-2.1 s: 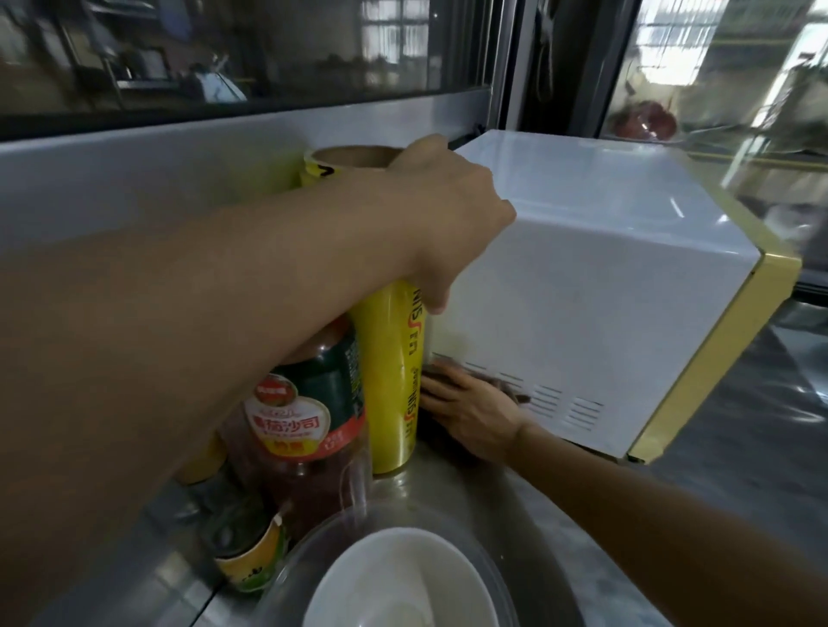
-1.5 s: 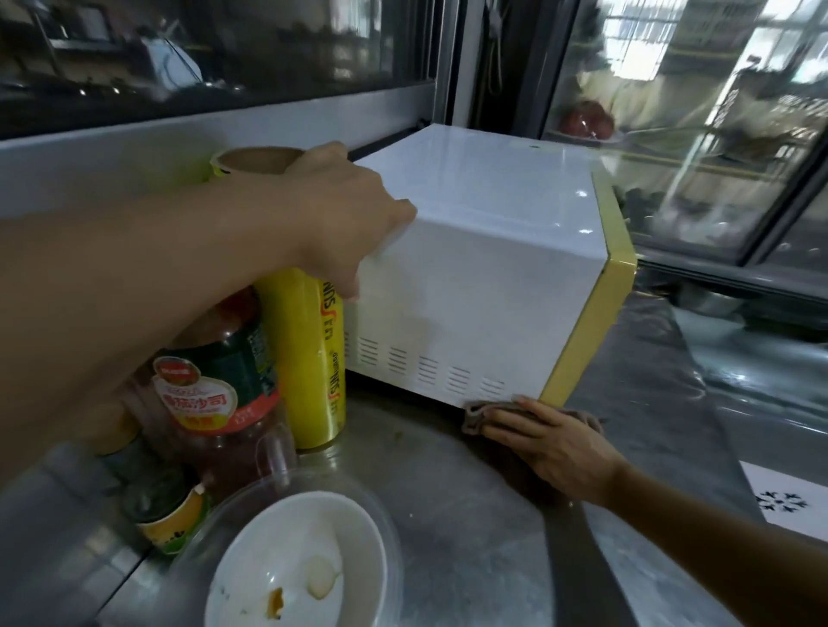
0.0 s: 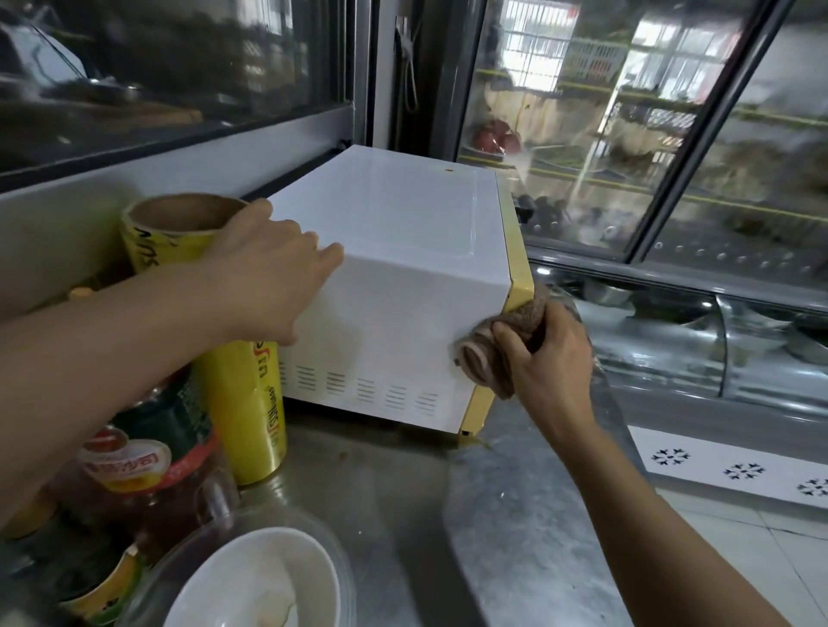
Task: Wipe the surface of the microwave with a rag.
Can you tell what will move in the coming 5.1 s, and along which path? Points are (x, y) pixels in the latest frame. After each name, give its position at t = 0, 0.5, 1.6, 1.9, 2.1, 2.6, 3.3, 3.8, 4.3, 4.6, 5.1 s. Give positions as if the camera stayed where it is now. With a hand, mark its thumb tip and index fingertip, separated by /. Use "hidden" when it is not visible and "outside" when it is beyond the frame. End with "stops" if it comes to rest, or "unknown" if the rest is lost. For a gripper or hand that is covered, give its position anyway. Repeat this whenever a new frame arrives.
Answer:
brown rag: (505, 344) (471, 402) (484, 293) (374, 278) (337, 336) (313, 268) (465, 412) (537, 422) (474, 455) (436, 469) (344, 464)
left hand: (307, 325)/(343, 241) (309, 324)/(330, 262) (291, 310)/(302, 227) (275, 316)/(306, 220) (269, 315)/(301, 222) (271, 314)/(301, 219) (287, 306)/(303, 251) (381, 407)/(389, 343) (373, 479)/(363, 428) (350, 477)/(349, 441) (322, 488)/(311, 434)
right hand: (499, 320)/(524, 319) (476, 394)/(490, 387) (486, 337)/(479, 288) (389, 333)/(362, 280) (366, 377)/(328, 350) (333, 324)/(288, 283) (509, 498)/(460, 437) (536, 431)/(535, 389) (481, 473)/(455, 435) (446, 505)/(417, 452) (352, 489)/(325, 449)

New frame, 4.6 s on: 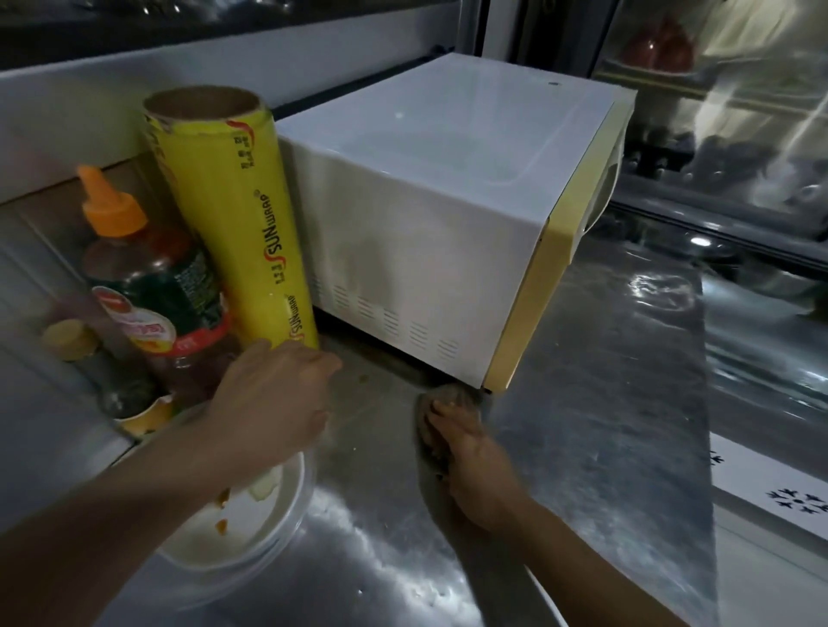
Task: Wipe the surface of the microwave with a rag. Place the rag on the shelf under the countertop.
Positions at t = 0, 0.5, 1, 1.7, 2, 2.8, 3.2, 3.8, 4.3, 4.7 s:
brown rag: (442, 416) (349, 385) (449, 454) hidden hidden hidden hidden hidden outside outside
left hand: (334, 396)/(345, 363) (303, 397)/(307, 346) (307, 388)/(311, 297) outside unknown
right hand: (442, 453)/(427, 394) (358, 410)/(344, 368) (456, 460)/(427, 428) outside unknown

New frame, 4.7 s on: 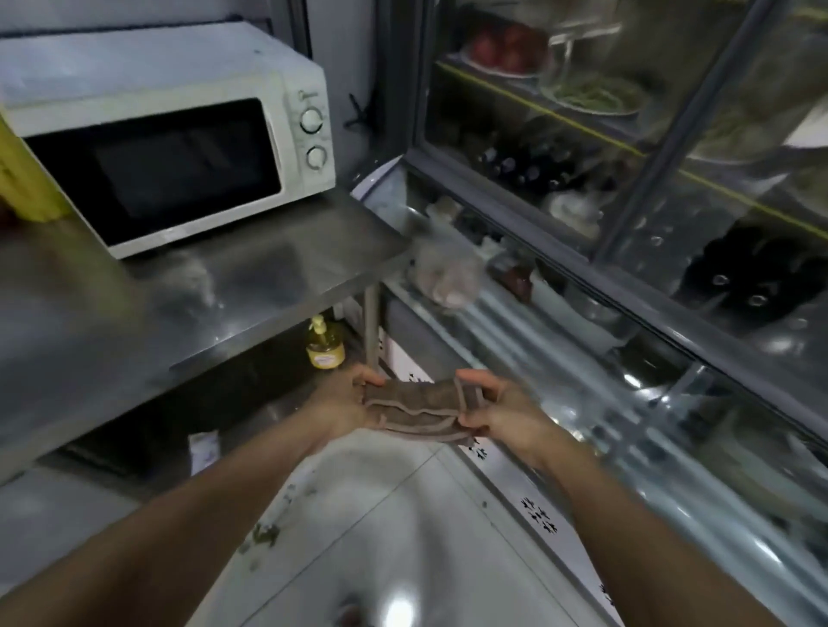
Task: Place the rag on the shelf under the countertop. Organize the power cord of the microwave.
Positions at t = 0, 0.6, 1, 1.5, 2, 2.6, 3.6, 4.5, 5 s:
brown rag: (418, 408) (380, 370) (364, 384) (343, 383) (346, 381) (372, 338) (372, 338) hidden hidden
left hand: (383, 425)/(384, 386) (365, 402)/(361, 374) (352, 405)/(346, 389) (331, 397)/(328, 383) (341, 405)/(331, 388) (380, 367)/(361, 346) (390, 197)/(363, 168) (290, 76)/(270, 42) (310, 51)/(294, 19)
right hand: (459, 425)/(452, 375) (401, 384)/(393, 358) (382, 387)/(371, 371) (356, 379)/(347, 362) (357, 391)/(351, 368) (397, 362)/(395, 338) (418, 203)/(410, 172) (333, 111)/(338, 78) (341, 92)/(349, 66)

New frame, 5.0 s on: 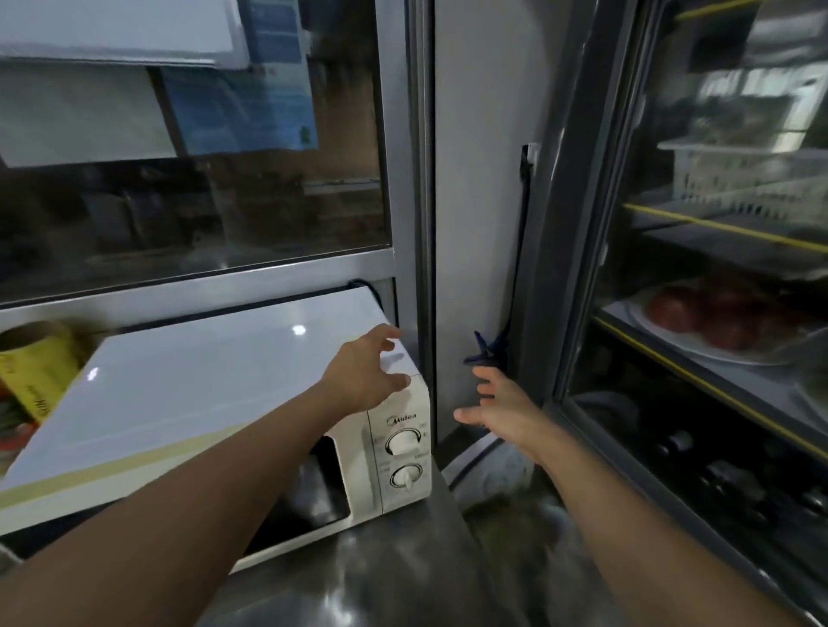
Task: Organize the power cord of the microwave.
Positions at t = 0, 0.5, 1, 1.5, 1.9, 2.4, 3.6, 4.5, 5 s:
black microwave power cord: (371, 290) (371, 290) (371, 290) (389, 318) (430, 300) (445, 261) (451, 224) (504, 175) (561, 128)
left hand: (410, 375)/(400, 329) (412, 324)/(404, 293) (391, 306)/(387, 279) (385, 302)/(380, 276) (394, 304)/(388, 275) (415, 290)/(414, 262) (395, 221)/(397, 223) (434, 149)/(437, 153) (459, 193)/(444, 158)
right hand: (450, 414)/(470, 364) (435, 374)/(445, 349) (403, 364)/(410, 346) (388, 378)/(384, 362) (432, 358)/(427, 352) (472, 293)/(457, 291) (461, 300)/(458, 306) (523, 262)/(515, 263) (610, 189)/(602, 191)

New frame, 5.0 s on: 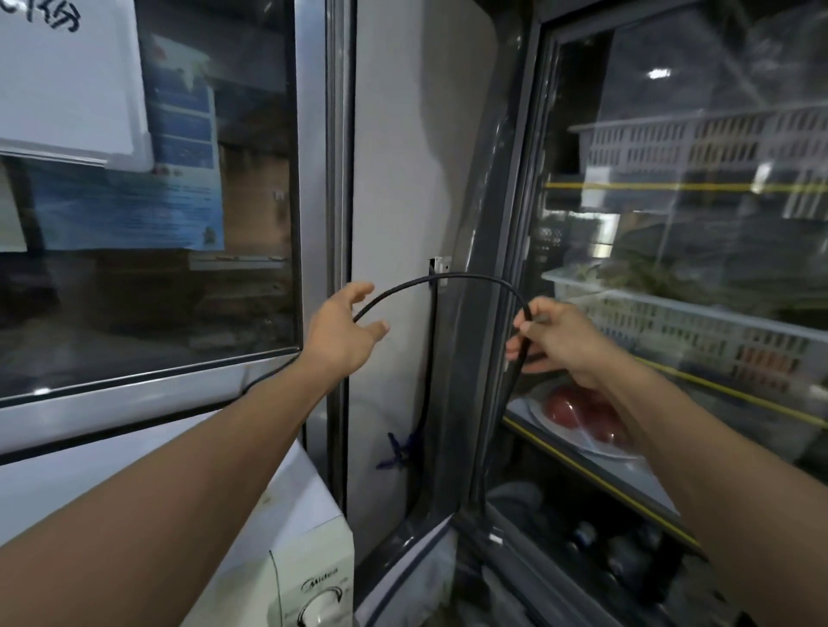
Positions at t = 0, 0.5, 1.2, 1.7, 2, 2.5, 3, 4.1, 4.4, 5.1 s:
black microwave power cord: (485, 278) (467, 221) (468, 230) (457, 247) (410, 260) (387, 303) (378, 323) (350, 350) (351, 348) (348, 360)
left hand: (386, 318)/(369, 282) (462, 408)/(449, 388) (363, 316)/(363, 320) (357, 315)/(356, 320) (358, 317)/(355, 321) (330, 332)/(333, 332) (324, 346)/(322, 345) (287, 366)/(297, 363) (305, 366)/(291, 362) (275, 361)/(289, 360)
right hand: (521, 322)/(517, 326) (509, 243)/(503, 248) (492, 270)/(491, 259) (458, 295)/(484, 260) (423, 291)/(434, 227) (396, 305)/(393, 310) (389, 334)/(393, 305) (345, 363)/(347, 369) (347, 359)/(346, 367) (346, 381)/(351, 385)

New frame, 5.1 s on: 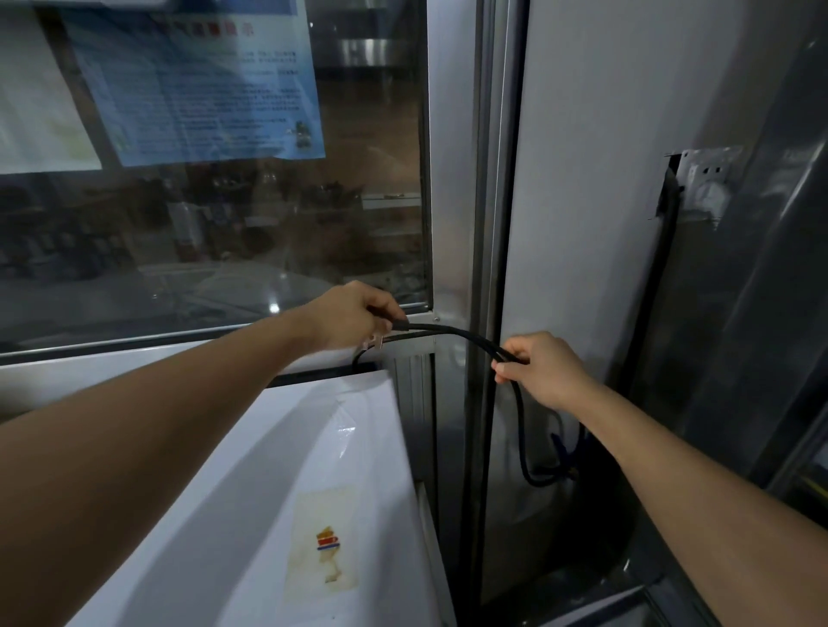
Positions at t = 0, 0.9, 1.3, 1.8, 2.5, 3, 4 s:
black microwave power cord: (489, 348) (450, 339) (448, 338) (423, 368) (423, 368) (418, 370) (415, 368)
left hand: (385, 325)/(405, 325) (371, 330)/(380, 311) (371, 330)/(380, 308) (355, 357)/(370, 338) (344, 357)/(356, 340) (329, 359)/(338, 344) (319, 376)/(329, 355)
right hand: (491, 364)/(496, 374) (453, 356)/(463, 372) (446, 355)/(453, 370) (410, 400)/(411, 406) (435, 438)/(424, 435) (429, 447)/(420, 426) (433, 448)/(438, 398)

